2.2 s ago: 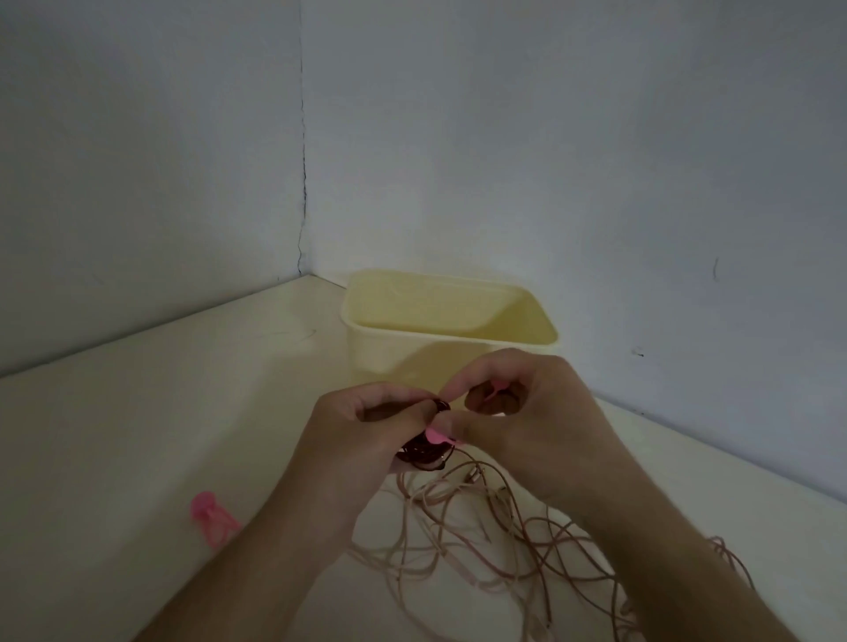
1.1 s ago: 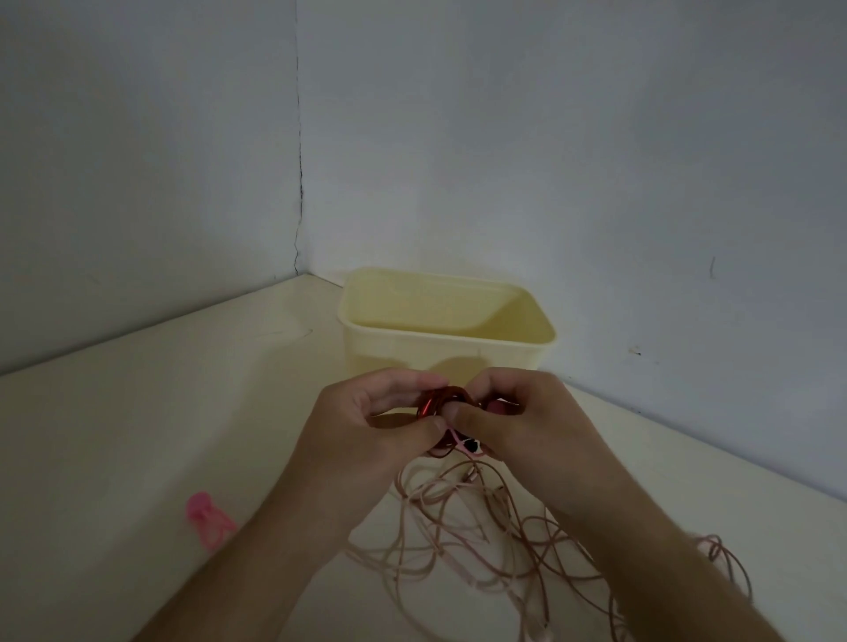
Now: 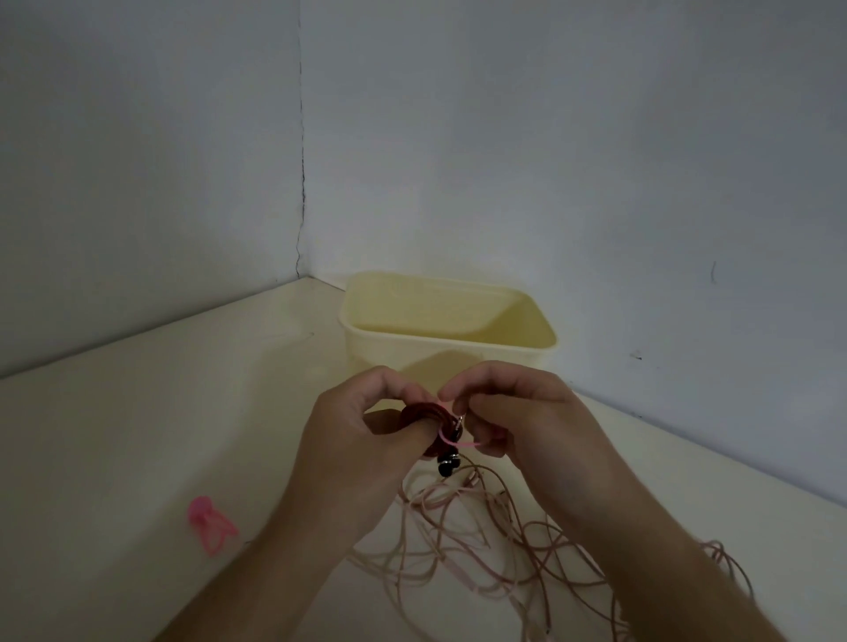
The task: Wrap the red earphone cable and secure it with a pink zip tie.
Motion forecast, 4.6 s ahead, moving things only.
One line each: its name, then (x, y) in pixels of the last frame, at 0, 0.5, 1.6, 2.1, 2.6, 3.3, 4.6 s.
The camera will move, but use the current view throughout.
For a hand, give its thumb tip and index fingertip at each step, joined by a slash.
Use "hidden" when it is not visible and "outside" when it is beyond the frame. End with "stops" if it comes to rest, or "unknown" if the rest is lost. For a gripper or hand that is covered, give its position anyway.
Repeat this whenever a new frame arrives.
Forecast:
coiled red earphones: (434, 426) (433, 435) (408, 420) (430, 411) (434, 413) (438, 411) (430, 418)
pink zip tie: (450, 433) (452, 424) (427, 396) (450, 397) (438, 395) (438, 403) (431, 386)
left hand: (434, 426)/(431, 415) (437, 435)/(431, 429) (409, 416)/(402, 407) (437, 415)/(447, 396) (437, 407)/(437, 401) (439, 411)/(441, 390) (425, 399)/(420, 389)
right hand: (471, 410)/(443, 405) (466, 422)/(453, 387) (439, 412)/(426, 408) (455, 413)/(443, 413) (455, 409)/(448, 406) (450, 407)/(468, 390) (451, 397)/(449, 407)

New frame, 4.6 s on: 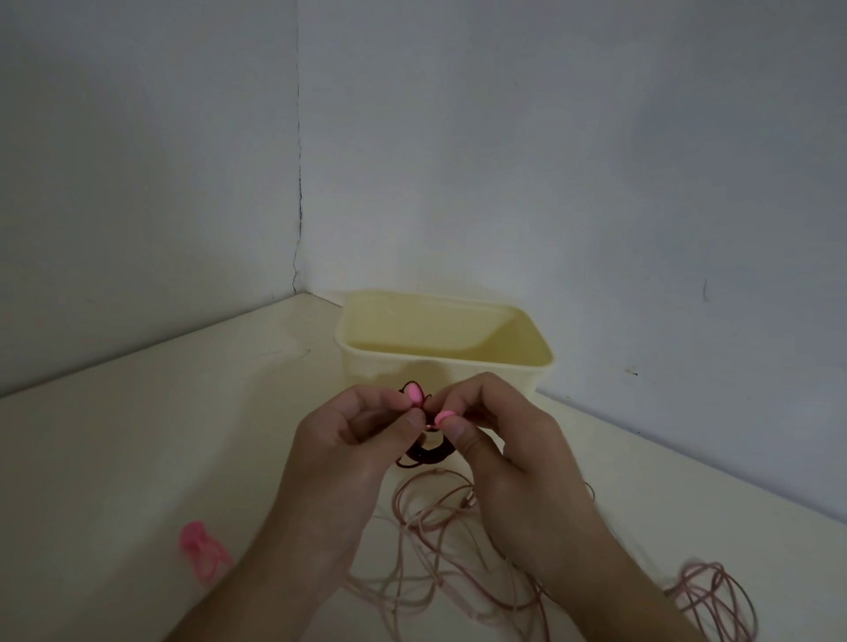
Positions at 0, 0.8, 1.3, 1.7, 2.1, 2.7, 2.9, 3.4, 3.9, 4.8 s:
coiled red earphones: (426, 439) (427, 448) (438, 458) (443, 456) (446, 456) (449, 451) (441, 453) (438, 451) (432, 438) (435, 381)
pink zip tie: (427, 406) (432, 409) (448, 411) (451, 409) (446, 413) (459, 416) (449, 420) (462, 421) (455, 418) (454, 355)
yellow storage box: (442, 349) (442, 349) (442, 349) (442, 349) (442, 349) (442, 349) (442, 349) (442, 349) (442, 349) (449, 366)
left hand: (421, 420)/(416, 409) (427, 418)/(426, 398) (433, 426)/(454, 407) (435, 425)/(437, 393) (447, 429)/(454, 423) (425, 425)/(445, 421) (420, 421)/(438, 420) (432, 424)/(429, 419) (414, 410)/(417, 411) (415, 419)/(399, 415)
right hand: (447, 418)/(445, 429) (450, 418)/(453, 430) (453, 410)/(462, 423) (455, 406)/(458, 419) (466, 405)/(458, 423) (470, 414)/(458, 420) (466, 421)/(462, 426) (460, 422)/(443, 419) (455, 434)/(460, 427) (450, 357)/(442, 357)

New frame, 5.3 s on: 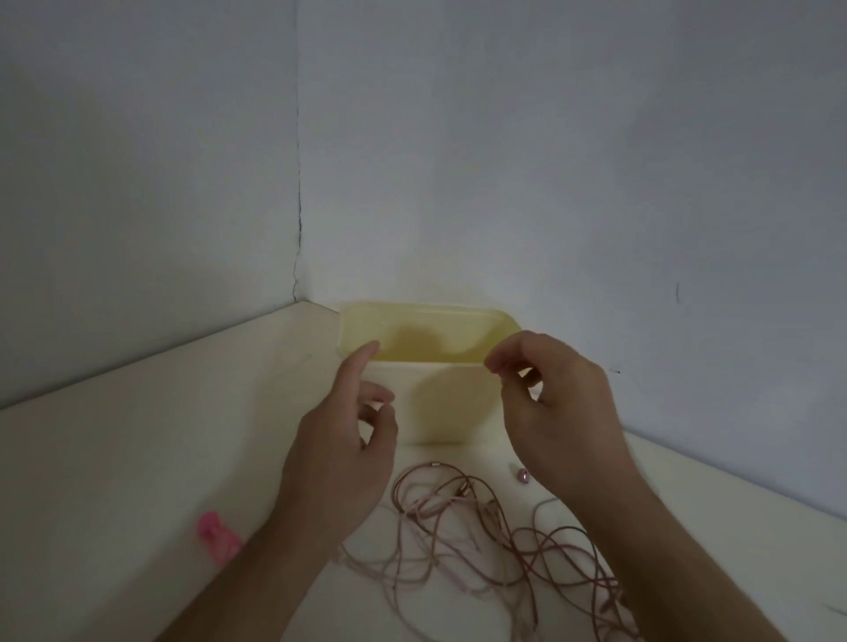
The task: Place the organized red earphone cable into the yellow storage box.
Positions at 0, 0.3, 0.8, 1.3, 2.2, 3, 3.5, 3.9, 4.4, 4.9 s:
pale pink earphone cable: (430, 563) (430, 563) (456, 572) (427, 578) (533, 352) (479, 455) (552, 390) (466, 456) (506, 407) (544, 393)
left hand: (387, 409)/(383, 350) (392, 430)/(397, 423) (450, 519)/(466, 526) (447, 491)/(468, 459) (380, 383)/(386, 417) (473, 449)/(465, 464) (413, 407)/(406, 451) (460, 440)/(454, 475) (434, 430)/(435, 463) (441, 451)/(448, 448)
right hand: (514, 373)/(487, 369) (495, 436)/(464, 440) (476, 525)/(489, 542) outside (696, 318)/(686, 369) (497, 539)/(441, 423) (712, 371)/(758, 401) (479, 492)/(446, 432) (572, 382)/(571, 418) (633, 371)/(621, 389)

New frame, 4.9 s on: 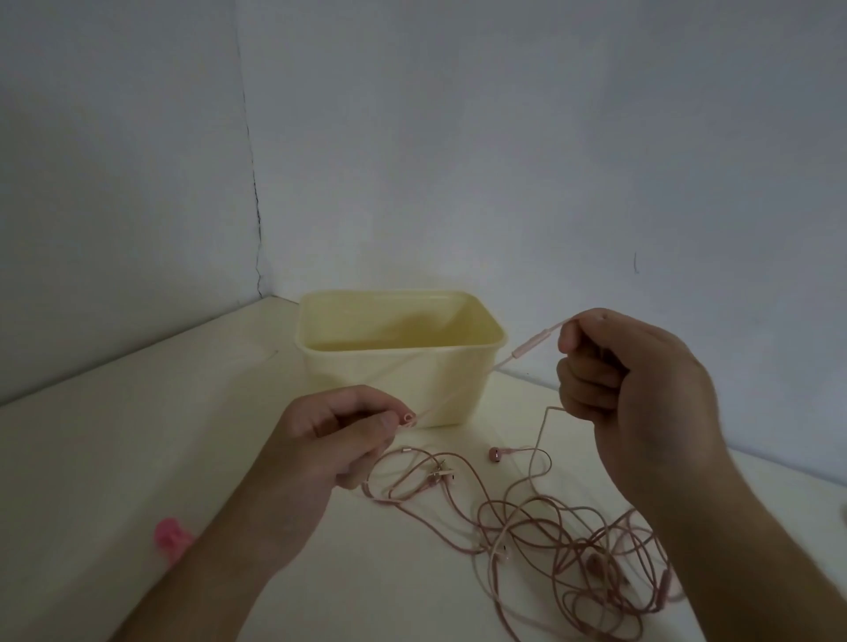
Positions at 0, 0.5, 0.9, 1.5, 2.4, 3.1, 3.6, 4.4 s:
pale pink earphone cable: (496, 367) (492, 361) (489, 368) (516, 325) (440, 442) (428, 366) (447, 403) (445, 421)
left hand: (398, 433)/(409, 429) (393, 418)/(385, 438) (400, 422)/(406, 387) (358, 376)/(319, 434) (436, 427)/(408, 475) (371, 408)/(368, 415) (384, 451)/(431, 434) (459, 466)/(473, 493)
right hand: (587, 340)/(574, 357) (592, 340)/(584, 359) (527, 350)/(522, 389) (714, 292)/(693, 310) (442, 446)/(437, 437) (486, 379)/(485, 410) (488, 391)/(487, 422) (515, 351)/(498, 379)

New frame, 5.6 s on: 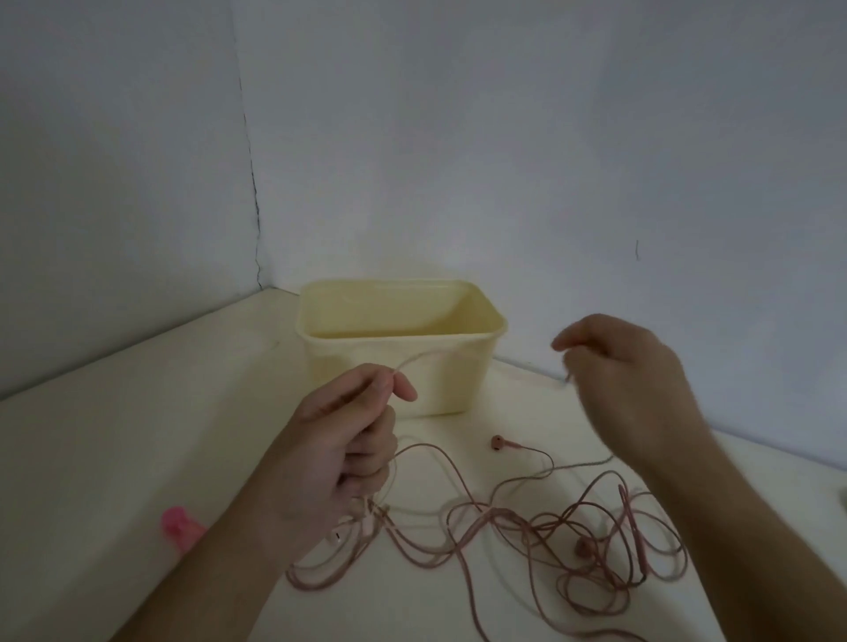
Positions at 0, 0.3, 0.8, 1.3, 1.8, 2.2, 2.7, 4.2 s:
pale pink earphone cable: (423, 356) (420, 432) (429, 411) (393, 398) (382, 400) (425, 433) (403, 418) (426, 425)
left hand: (396, 389)/(408, 409) (421, 407)/(422, 449) (439, 448)/(453, 436) (389, 400)/(394, 367) (380, 395)/(388, 363) (415, 437)/(449, 429) (423, 407)/(427, 394) (418, 425)/(453, 415)
right hand: (574, 357)/(549, 342) (417, 446)/(388, 404) (481, 372)/(477, 408) (419, 432)/(420, 460) (420, 436)/(431, 456) (431, 422)/(447, 438) (439, 418)/(436, 444) (432, 430)/(440, 442)

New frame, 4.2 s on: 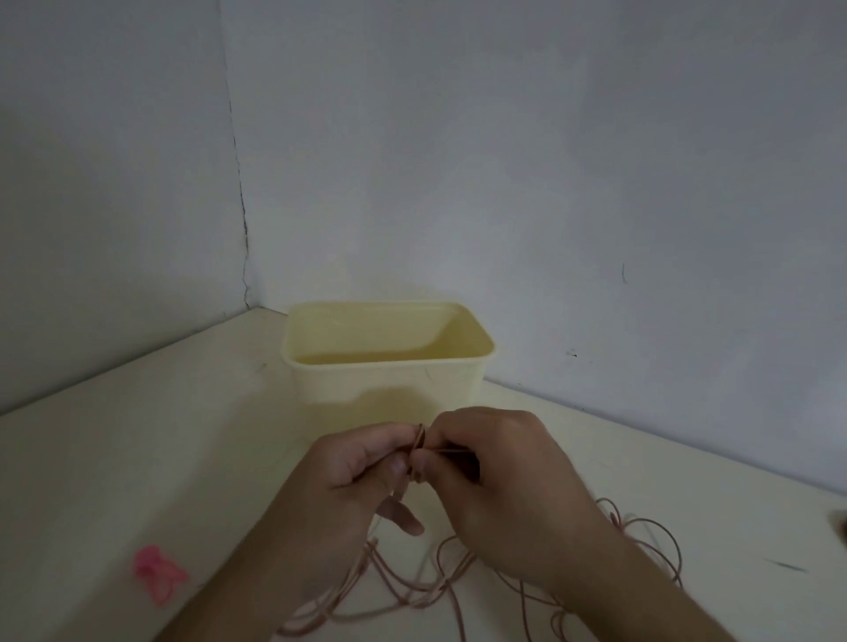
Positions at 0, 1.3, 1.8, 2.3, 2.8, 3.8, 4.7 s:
pale pink earphone cable: (414, 457) (411, 461) (383, 420) (409, 437) (414, 440) (393, 429) (376, 421)
left hand: (407, 456)/(443, 445) (406, 448)/(436, 457) (384, 433)/(396, 398) (402, 455)/(429, 426) (412, 461)/(441, 440) (394, 451)/(417, 426) (377, 416)/(394, 408)
right hand: (420, 462)/(429, 474) (447, 428)/(459, 457) (400, 489)/(406, 518) (411, 489)/(429, 514) (433, 458)/(450, 484) (407, 480)/(434, 513) (398, 478)/(406, 509)

